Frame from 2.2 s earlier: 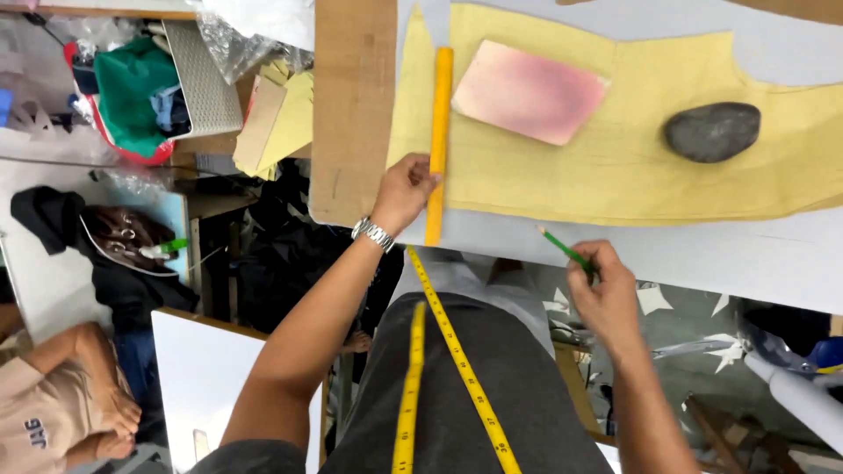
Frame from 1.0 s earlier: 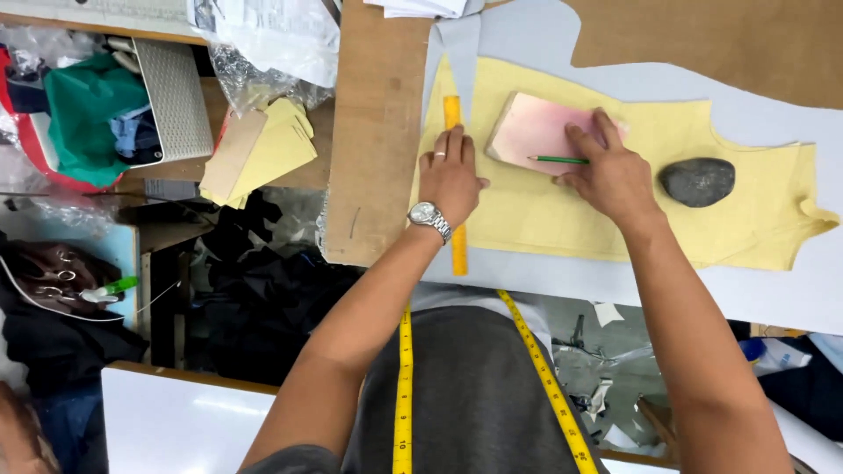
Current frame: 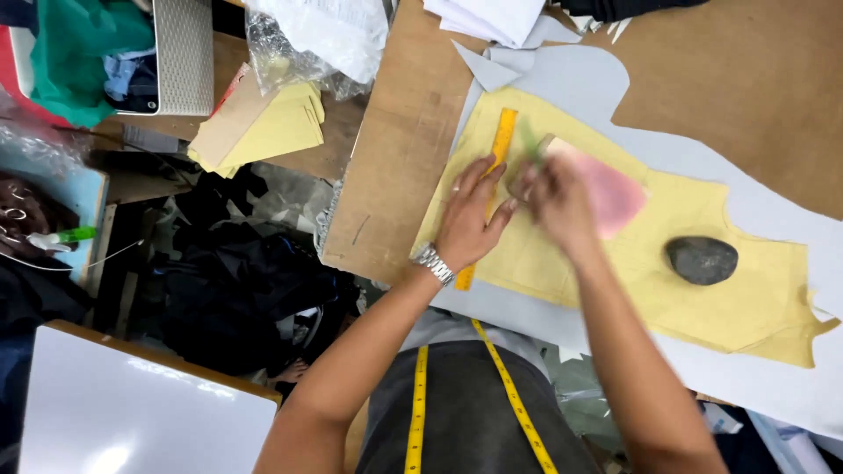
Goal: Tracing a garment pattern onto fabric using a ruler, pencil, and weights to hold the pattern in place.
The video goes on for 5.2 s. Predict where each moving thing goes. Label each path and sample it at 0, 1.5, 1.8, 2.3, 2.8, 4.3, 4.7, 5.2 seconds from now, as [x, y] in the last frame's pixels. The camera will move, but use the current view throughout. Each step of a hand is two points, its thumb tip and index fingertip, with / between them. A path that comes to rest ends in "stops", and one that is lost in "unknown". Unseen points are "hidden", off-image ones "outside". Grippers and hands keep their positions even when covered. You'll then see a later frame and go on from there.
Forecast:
yellow-orange ruler: [486, 198] [493, 172] [488, 175] [487, 177] [490, 178] [486, 187] [482, 190] [474, 212]
green pencil: [531, 142] [459, 166] [458, 167] [460, 168] [477, 144] hidden hidden hidden
left hand: [515, 203]/[505, 164] [446, 176]/[459, 165] [449, 178]/[457, 169] [451, 177]/[459, 166] [468, 151]/[481, 126] unknown
right hand: [533, 177]/[526, 177] [478, 212]/[506, 138] [479, 211]/[506, 137] [480, 211]/[506, 137] [480, 214]/[505, 141] [477, 211]/[503, 139] [478, 211]/[502, 145] [467, 235]/[491, 163]

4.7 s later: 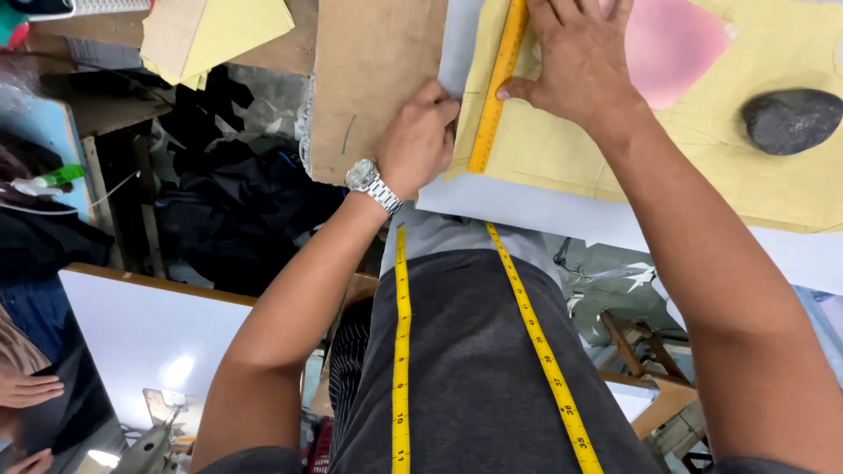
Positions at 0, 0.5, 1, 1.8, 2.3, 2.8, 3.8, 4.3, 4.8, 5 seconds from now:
yellow-orange ruler: [503, 63] [494, 96] [492, 96] [479, 45] [473, 48] [467, 53] [471, 54] stops
green pencil: hidden hidden hidden [419, 44] [444, 38] [455, 54] [450, 44] [464, 3] [450, 47] [445, 64]
left hand: [443, 117]/[457, 116] [450, 121]/[459, 115] [443, 168]/[448, 162] [410, 67]/[420, 34] [428, 57]/[442, 25] [441, 73]/[456, 40] [438, 63]/[448, 37] [456, 18]/outside unknown
right hand: [499, 94]/outside [486, 129]/[514, 21] [486, 127]/[516, 28] [463, 79]/outside [458, 73]/outside unknown

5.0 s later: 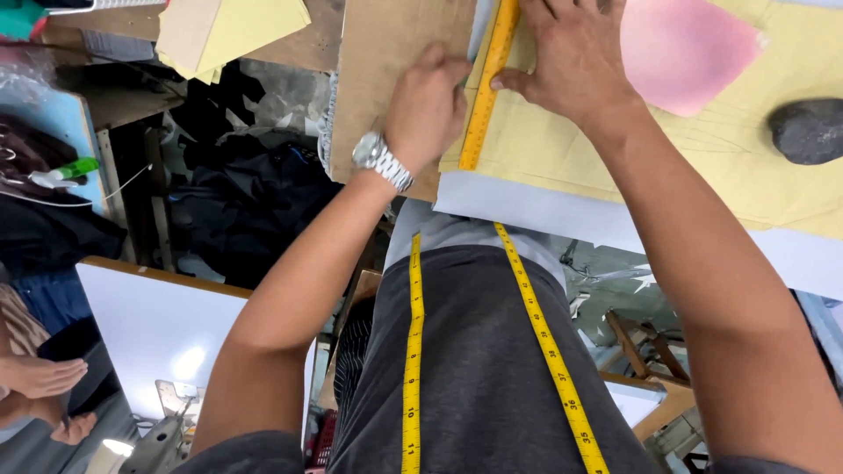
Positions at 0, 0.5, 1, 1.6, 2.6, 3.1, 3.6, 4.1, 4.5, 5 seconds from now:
yellow-orange ruler: [497, 59] [486, 91] [480, 106] [477, 106] [438, 60] [727, 15] outside outside outside outside
green pencil: [466, 65] [452, 106] hidden hidden [406, 116] [708, 113] [723, 32] [697, 28] outside outside
pink block weight: [681, 47] [681, 47] [681, 47] [681, 47] [681, 47] [681, 47] [654, 34] [681, 72] [695, 63] [695, 63]
left hand: [453, 81]/[470, 67] [437, 120]/[451, 94] [448, 121]/[459, 99] [421, 211]/[423, 220] [428, 137]/[416, 128] [747, 108]/[721, 120] [728, 81]/[706, 6] [737, 26]/[705, 18] outside outside
right hand: [491, 83]/outside [479, 125]/[506, 25] [476, 136]/[501, 39] [474, 134]/[496, 38] [764, 215]/[767, 192] [783, 87]/[783, 55] [736, 4]/outside [767, 7]/outside outside outside

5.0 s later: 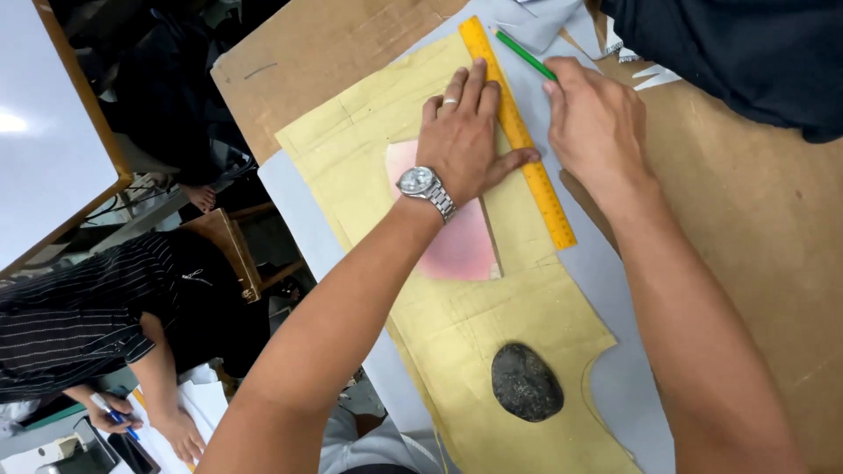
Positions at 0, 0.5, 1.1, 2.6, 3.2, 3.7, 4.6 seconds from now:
yellow-orange ruler: [518, 133] [519, 130] [520, 141] [533, 211] [538, 228] [547, 259] [570, 297]
green pencil: [529, 58] [520, 40] [545, 104] [568, 169] [563, 170] [579, 233] [588, 264]
left hand: [543, 158]/[494, 91] [545, 163]/[494, 73] [545, 174]/[501, 84] [546, 255]/[524, 157] [558, 273]/[528, 178] [558, 297]/[538, 211] [588, 313]/[545, 254]
right hand: [555, 89]/[549, 70] [543, 55]/[542, 55] [568, 123]/[572, 131] [590, 185]/[584, 179] [584, 189]/[577, 180] [607, 262]/[604, 267] [617, 284]/[609, 272]

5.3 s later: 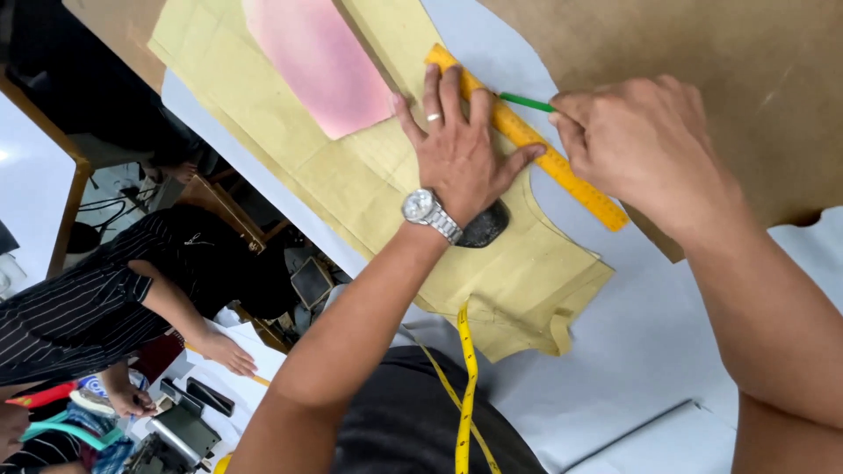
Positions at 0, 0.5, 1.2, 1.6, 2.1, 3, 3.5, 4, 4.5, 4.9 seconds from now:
yellow-orange ruler: [526, 138] [546, 151] [531, 144] [547, 143] [529, 244] [512, 250] [505, 265] [502, 256] [565, 253] [565, 251]
green pencil: [531, 103] [527, 100] [576, 185] [613, 145] [564, 253] [538, 327] [563, 313] [618, 309] [595, 220] [581, 222]
dark gray stone: [479, 220] [479, 220] [479, 220] [479, 220] [479, 220] [427, 206] stops
left hand: [547, 148]/[480, 105] [568, 158]/[497, 120] [509, 235]/[492, 158] [483, 266]/[499, 226] [489, 352]/[498, 339] [452, 224]/[459, 173] [499, 290]/[522, 256] [511, 278]/[509, 210] [586, 268]/[537, 214] [582, 267]/[534, 214]
right hand: [573, 119]/[585, 141] [566, 110]/[588, 135] [599, 213]/[609, 189] [594, 192]/[615, 185] [534, 264]/[550, 288] [546, 344]/[557, 309] [553, 324]/[549, 308] [621, 326]/[619, 306] [630, 233]/[616, 217] [607, 233]/[592, 218]

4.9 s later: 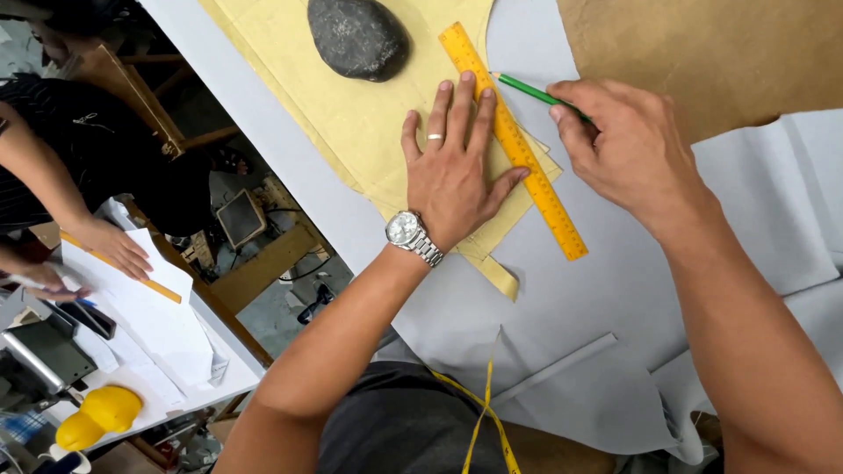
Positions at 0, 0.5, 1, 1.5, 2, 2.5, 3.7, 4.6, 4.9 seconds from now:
yellow-orange ruler: [514, 141] [511, 138] [527, 156] [533, 160] [557, 180] [557, 181] [555, 181] [565, 178] [567, 172]
green pencil: [537, 93] [526, 101] [545, 120] [562, 145] [562, 146] [583, 154] [583, 168] [592, 217] [596, 211]
left hand: [529, 169]/[487, 91] [530, 167]/[484, 88] [547, 180]/[495, 107] [556, 185]/[502, 115] [577, 200]/[518, 133] [575, 200]/[516, 135] [575, 200]/[517, 139] [525, 183]/[517, 139] [489, 197]/[484, 172]
right hand: [563, 108]/[551, 92] [551, 118]/[541, 106] [575, 130]/[563, 124] [598, 160]/[584, 150] [596, 157]/[583, 154] [618, 164]/[604, 151] [621, 180]/[605, 173] [602, 227]/[618, 214] [596, 226]/[614, 211]

